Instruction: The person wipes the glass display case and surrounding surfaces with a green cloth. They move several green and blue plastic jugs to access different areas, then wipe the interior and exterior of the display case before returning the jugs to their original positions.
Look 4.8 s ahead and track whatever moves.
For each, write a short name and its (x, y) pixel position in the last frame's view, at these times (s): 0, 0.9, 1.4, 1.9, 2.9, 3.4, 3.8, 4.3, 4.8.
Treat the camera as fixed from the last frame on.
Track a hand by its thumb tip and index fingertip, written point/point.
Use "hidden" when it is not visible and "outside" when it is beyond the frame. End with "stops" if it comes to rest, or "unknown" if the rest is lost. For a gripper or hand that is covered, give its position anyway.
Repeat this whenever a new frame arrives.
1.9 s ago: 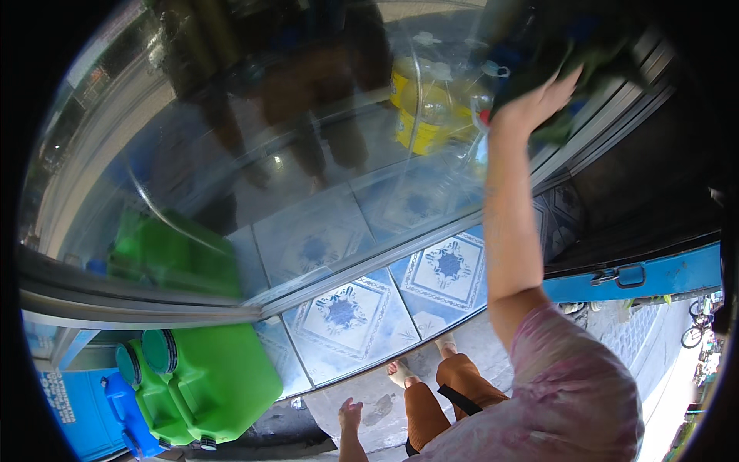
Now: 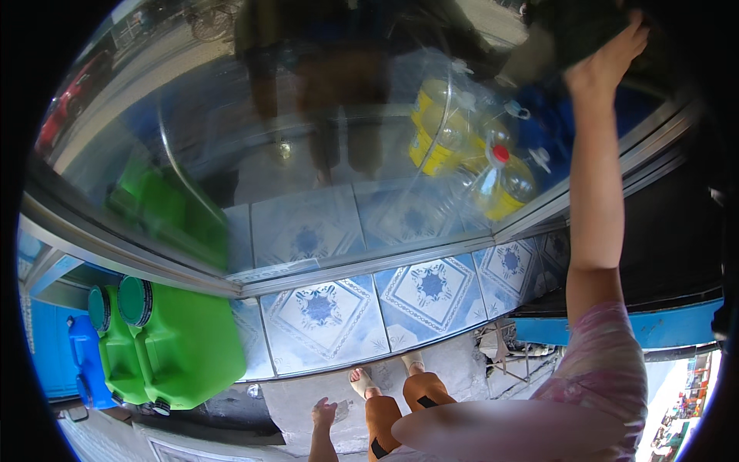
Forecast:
dark green cloth: (577, 29) (409, 211) (369, 255) (306, 9) (174, 39) (259, 254) (299, 259) (341, 263) (389, 298)
left hand: (336, 405)/(325, 398) (380, 400)/(367, 397) (365, 425)/(353, 425) (335, 392)/(315, 386) (161, 398)/(151, 412) (168, 395)/(159, 401) (168, 396)/(158, 402) (163, 404)/(156, 405) (161, 411)/(157, 410)

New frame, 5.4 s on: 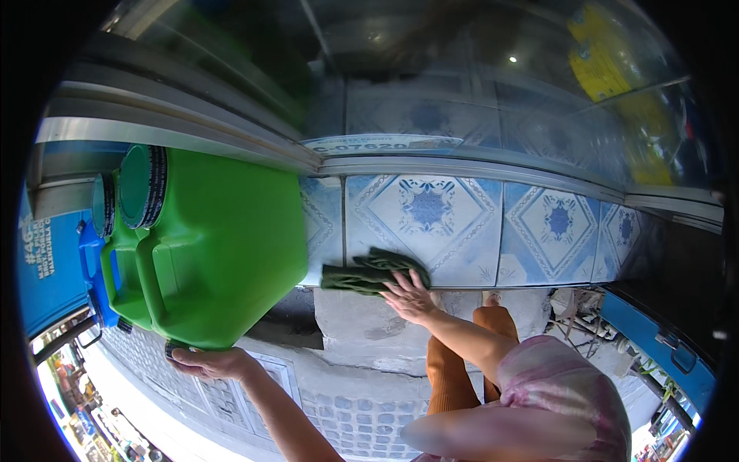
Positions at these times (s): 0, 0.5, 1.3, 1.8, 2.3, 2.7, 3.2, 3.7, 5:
dark green cloth: (375, 273) (499, 217) (608, 208) (447, 175) (334, 232) (577, 266) (526, 198) (603, 264) (633, 213)
left hand: (173, 355)/(173, 342) (167, 350)/(166, 339) (156, 346)/(155, 336) (167, 350)/(168, 336) (171, 352)/(173, 339) (162, 344)/(162, 335) (230, 305)/(208, 328) (478, 261)/(459, 235) (582, 187)/(549, 177)
right hand: (389, 304)/(382, 291) (452, 205)/(467, 190) (624, 212)/(618, 203) (430, 171)/(447, 163) (337, 271)/(329, 263) (552, 266)/(560, 254) (520, 230)/(519, 208) (577, 255)/(588, 254) (641, 202)/(650, 206)

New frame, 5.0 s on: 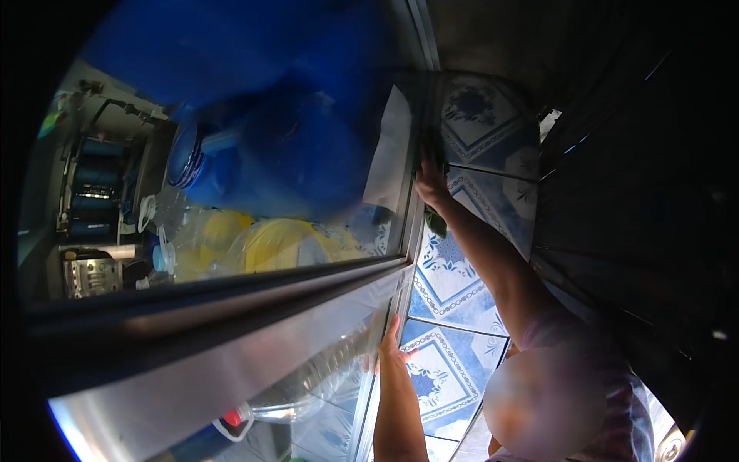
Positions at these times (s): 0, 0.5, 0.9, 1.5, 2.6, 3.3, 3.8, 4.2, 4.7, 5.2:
dark green cloth: (434, 191) (443, 129) (461, 140) (519, 153) (436, 348) (436, 431) (434, 404) (433, 389) (442, 377) (441, 350)
left hand: (394, 316)/(389, 332) (399, 319)/(398, 328) (399, 324)/(399, 333) (396, 321)/(396, 333) (416, 395)/(412, 391) (437, 408)/(444, 396) (417, 406)/(413, 399) (412, 438)/(404, 428) (409, 407)/(407, 403) (455, 371)/(450, 356)
right hand: (417, 168)/(421, 143) (427, 103)/(430, 81) (445, 166)/(445, 141) (498, 161)/(516, 146) (449, 387)/(431, 374) (462, 438)/(414, 428) (455, 413)/(426, 389) (485, 394)/(473, 387) (467, 349)/(459, 340) (499, 363)/(491, 363)

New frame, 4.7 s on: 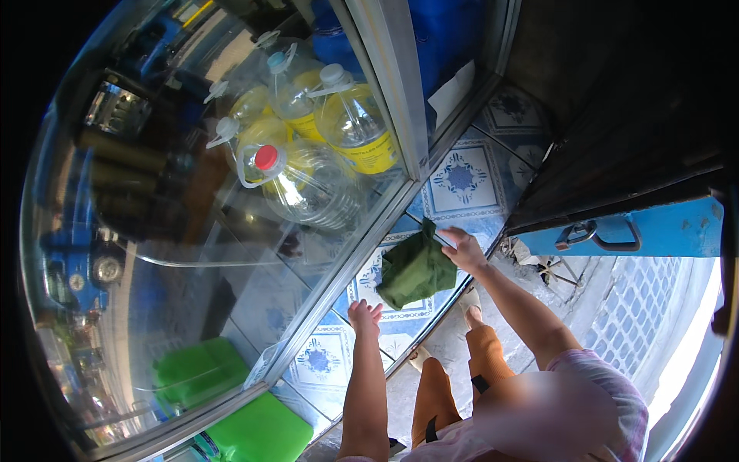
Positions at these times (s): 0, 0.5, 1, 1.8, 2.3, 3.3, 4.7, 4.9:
dark green cloth: (415, 268) (416, 260) (454, 260) hidden (431, 156) hidden (452, 137) (461, 35)
left hand: (366, 301)/(365, 300) (420, 284)/(421, 270) (449, 320)/(450, 294) (416, 295)/(409, 278) (401, 322)/(394, 308) (424, 4)/outside (414, 18)/(414, 9) (412, 15)/(412, 12)
right hand: (444, 250)/(441, 239) (459, 294)/(451, 294) (479, 243)/(445, 235) unknown

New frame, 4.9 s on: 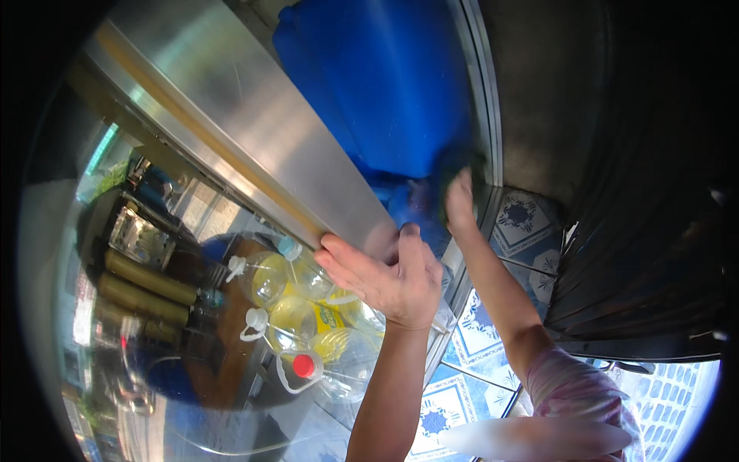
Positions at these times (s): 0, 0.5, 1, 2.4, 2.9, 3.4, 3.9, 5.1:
dark green cloth: (456, 179) (470, 20) (475, 257) (343, 128) (453, 322) (461, 370) outside outside
left hand: (409, 232)/(408, 226) (408, 238)/(405, 239) (408, 238)/(401, 234) (450, 347)/(435, 336) outside outside outside outside
right hand: (444, 177)/(443, 165) (437, 23)/(426, 26) (468, 253)/(457, 249) (326, 112)/(321, 70) (446, 321)/(453, 313) (465, 391)/(462, 372) outside outside

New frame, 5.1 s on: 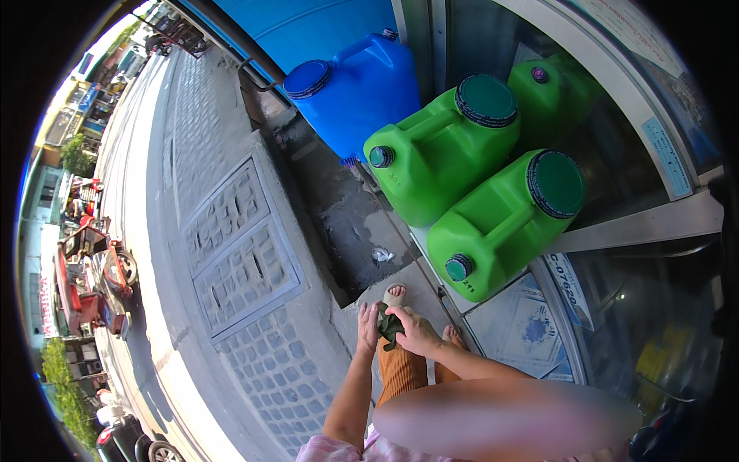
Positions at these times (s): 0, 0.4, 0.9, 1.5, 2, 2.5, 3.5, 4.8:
dark green cloth: (389, 325) (353, 266) (383, 168) hidden hidden hidden hidden hidden
green plastic jug: (502, 225) (502, 225) (502, 225) (507, 226) (519, 243) (540, 331) (590, 439) (593, 418)
left hand: (377, 310)/(380, 304) (346, 273)/(355, 271) (383, 173)/(363, 163) (424, 224)/(434, 232) (447, 261)/(459, 255) (467, 289)/(487, 308) (561, 408)/(531, 389) (365, 159)/(379, 164)
right hand: (399, 331)/(391, 312) (348, 308)/(342, 280) (437, 339)/(440, 335) (520, 233)/(507, 235) (514, 233)/(507, 246) (517, 350)/(519, 356) (560, 461)/outside (454, 215)/(456, 204)

